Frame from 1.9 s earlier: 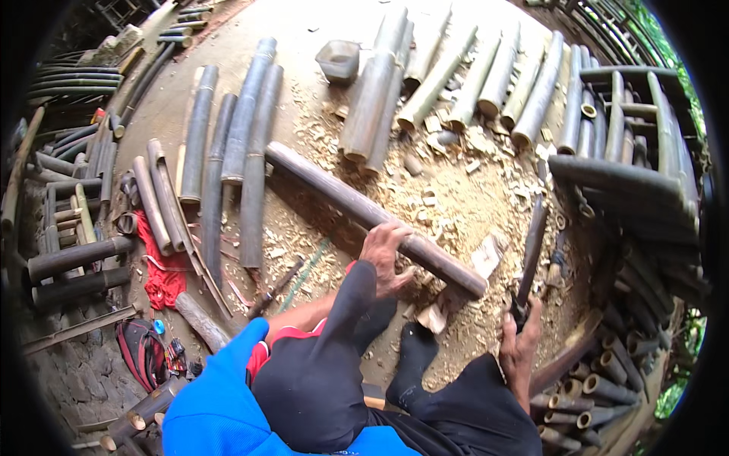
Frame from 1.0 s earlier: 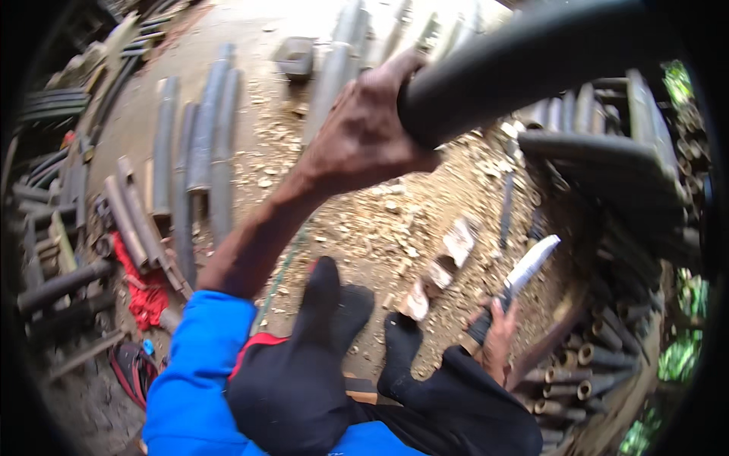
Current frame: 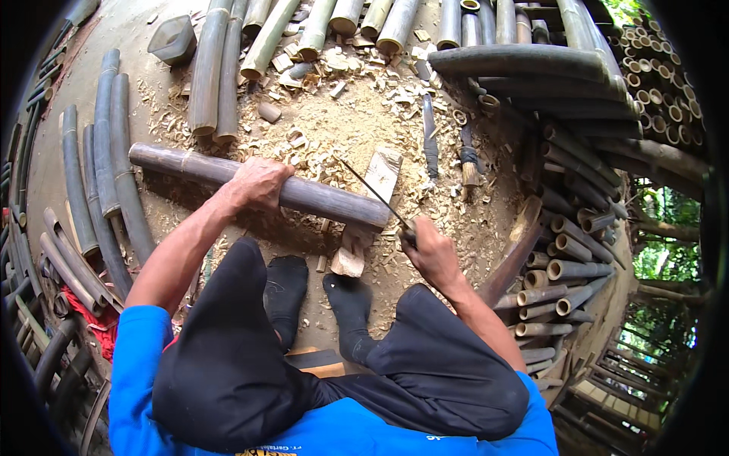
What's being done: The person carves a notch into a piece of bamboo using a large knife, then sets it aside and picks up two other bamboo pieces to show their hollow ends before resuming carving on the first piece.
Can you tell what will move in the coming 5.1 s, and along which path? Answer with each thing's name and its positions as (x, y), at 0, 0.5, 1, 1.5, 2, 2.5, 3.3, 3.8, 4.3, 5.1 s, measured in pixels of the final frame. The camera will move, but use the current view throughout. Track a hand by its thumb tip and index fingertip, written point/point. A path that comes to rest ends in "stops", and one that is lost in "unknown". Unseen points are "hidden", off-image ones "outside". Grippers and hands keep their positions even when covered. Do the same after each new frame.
large knife with black handle: (383, 203) (379, 203) (370, 190) (379, 198) (384, 202) (382, 192) (406, 222) (399, 208) (381, 187) (395, 178)
left hand: (275, 201)/(282, 180) (273, 195)/(280, 181) (270, 197)/(278, 182) (284, 193)/(288, 178) (283, 207)/(298, 169) (269, 204)/(277, 186) (280, 198)/(286, 179) (287, 190)/(291, 175) (283, 210)/(292, 178) (282, 205)/(289, 184)
right hand: (405, 239)/(415, 230) (407, 234)/(415, 218) (397, 236)/(408, 219) (412, 238)/(420, 219) (414, 239)/(423, 224) (402, 236)/(417, 224) (407, 242)/(421, 224) (424, 238)/(434, 229) (412, 236)/(423, 218) (418, 231)/(431, 218)

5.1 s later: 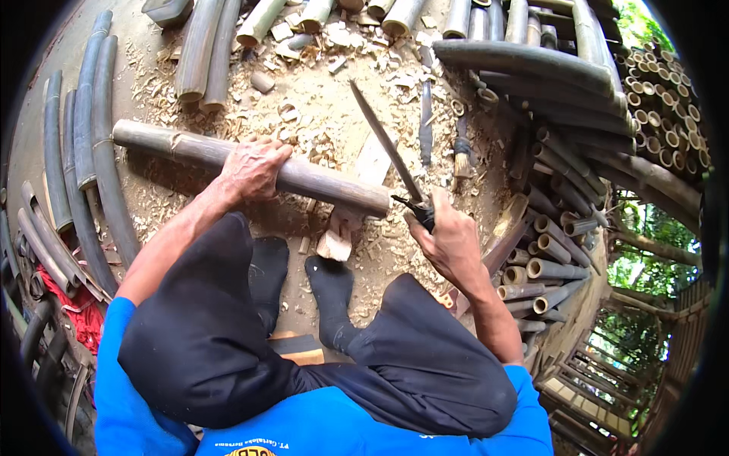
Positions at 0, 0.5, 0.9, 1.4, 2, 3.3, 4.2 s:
large knife with black handle: (398, 162) (406, 190) (423, 198) (405, 190) (392, 184) (407, 194) (414, 197)
left hand: (273, 178)/(282, 156) (278, 178)/(287, 155) (277, 171)/(285, 152) (276, 178)/(285, 158) (285, 165)/(293, 150) (294, 167)/(298, 156) (293, 171)/(305, 145)
right hand: (415, 219)/(430, 208) (406, 223)/(426, 207) (408, 224)/(427, 205) (414, 227)/(431, 217) (416, 221)/(431, 209) (422, 229)/(434, 217) (433, 231)/(448, 221)

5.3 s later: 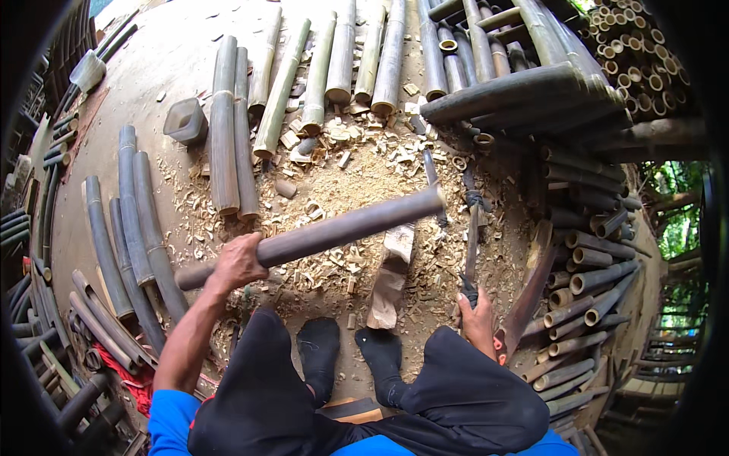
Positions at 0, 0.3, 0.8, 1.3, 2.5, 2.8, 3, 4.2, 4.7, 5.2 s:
dark bamboo tube: (313, 238) (344, 197) (352, 203) (373, 212) (383, 213) (381, 218) (373, 218) (367, 209) (381, 218) (378, 217)
large knife with black handle: (470, 253) (433, 246) (418, 243) (366, 236) (373, 241) (381, 231) (398, 209) (368, 208) (361, 268) (355, 277)
left hand: (265, 267)/(259, 247) (312, 253)/(292, 221) (304, 309)/(289, 290) (362, 318)/(337, 302) (371, 329)/(365, 317) (367, 330)/(365, 323) (358, 327)/(359, 318) (335, 310)/(344, 301) (371, 330)/(362, 312) (370, 333)/(360, 319)
right hand: (458, 296)/(464, 296) (429, 285)/(441, 277) (407, 283)/(412, 279) (384, 266)/(402, 258) (403, 265)/(417, 259) (404, 257)/(419, 250) (406, 249)/(420, 247) (390, 251)/(402, 245) (393, 273)/(409, 271) (398, 266)/(412, 262)

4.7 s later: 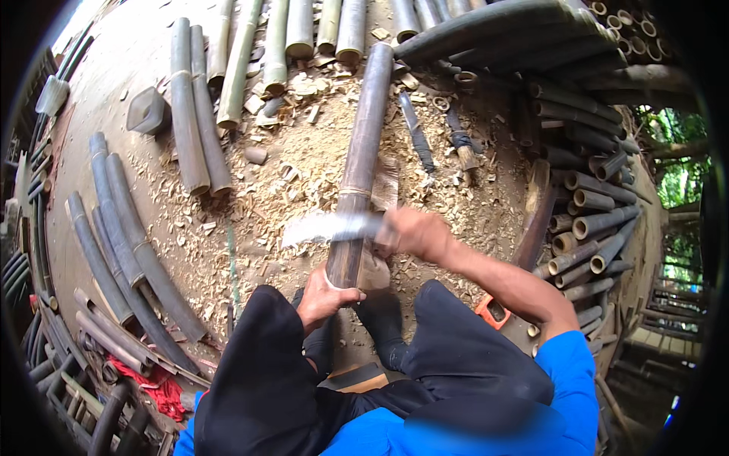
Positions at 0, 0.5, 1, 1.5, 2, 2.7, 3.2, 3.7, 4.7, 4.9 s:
large knife with black handle: (345, 227) (339, 238) (378, 167) (377, 197) (344, 245) (380, 170) (339, 231) (334, 247) (355, 200) (371, 205)
right hand: (379, 228)/(397, 224) (383, 220)/(399, 214) (394, 208)/(412, 208) (393, 218)/(409, 210) (384, 232)/(400, 220) (388, 212)/(405, 209) (379, 233)/(397, 226) (375, 238)/(392, 227) (378, 231)/(399, 224) (391, 220)/(405, 216)

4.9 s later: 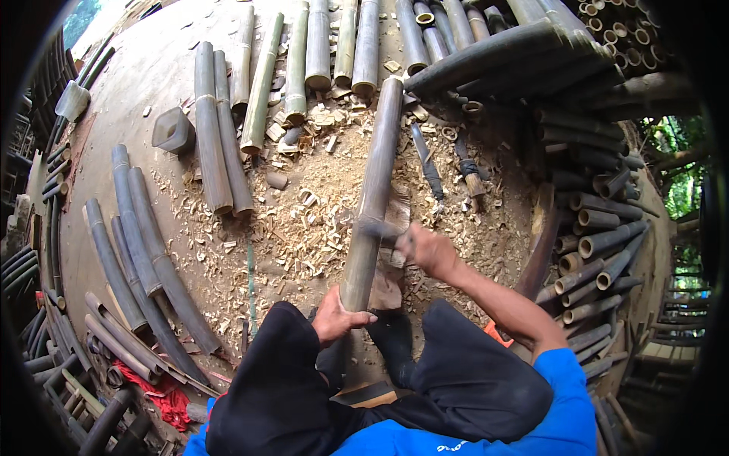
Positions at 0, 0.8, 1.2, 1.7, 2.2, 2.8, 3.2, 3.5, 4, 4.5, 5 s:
dark bamboo tube: (374, 199) (368, 199) (351, 147) (242, 121) (233, 184) (229, 227) (203, 226) (210, 213) (226, 207) (226, 206) (215, 187)
large knife with black handle: (382, 229) (351, 274) (475, 176) (394, 212) (333, 182) (323, 172) (293, 181) (326, 135) (326, 183) (323, 163) (316, 150)
left hand: (375, 317)/(361, 291) (367, 313)/(340, 285) (355, 298)/(344, 265) (272, 103)/(238, 89) (210, 176)/(179, 155) (241, 243)/(198, 200) (231, 235)/(197, 198) (218, 220)/(192, 195) (250, 211)/(222, 184) (268, 198)/(236, 174) (253, 183)/(222, 155)
right hand: (400, 243)/(414, 240) (384, 259)/(401, 250) (463, 206)/(468, 209) (396, 264)/(404, 238) (356, 244)/(361, 216) (355, 234)/(362, 209) (336, 221)/(347, 214) (334, 215)/(340, 188) (340, 213)/(350, 191) (353, 202)/(368, 192) (345, 198)/(356, 191)

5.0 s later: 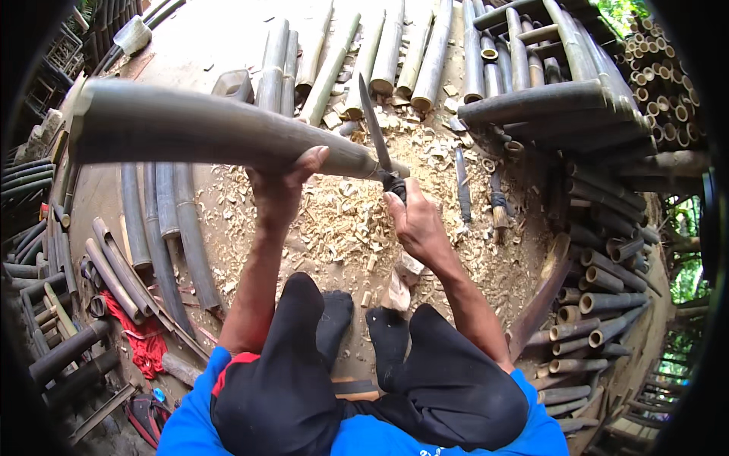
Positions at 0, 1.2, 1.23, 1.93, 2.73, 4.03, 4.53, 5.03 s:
dark bamboo tube: (285, 142) (306, 176) (310, 171) (310, 171) (315, 161) (305, 167) (309, 170) (355, 98)
large knife with black handle: (379, 142) (389, 168) (397, 164) (393, 168) (394, 160) (384, 140) (406, 139) (442, 192)
left hand: (323, 150)/(299, 117) (330, 186)/(301, 137) (327, 188)/(295, 139) (340, 187)/(312, 142) (357, 180)/(311, 135) (347, 183)/(315, 138) (339, 189)/(322, 135) (393, 139)/(372, 107)
right hand: (393, 192)/(403, 190) (395, 212)/(407, 210) (392, 213)/(403, 213) (392, 209)/(407, 202) (399, 202)/(411, 198) (391, 200)/(407, 195) (412, 206)/(423, 200) (432, 230)/(428, 235)

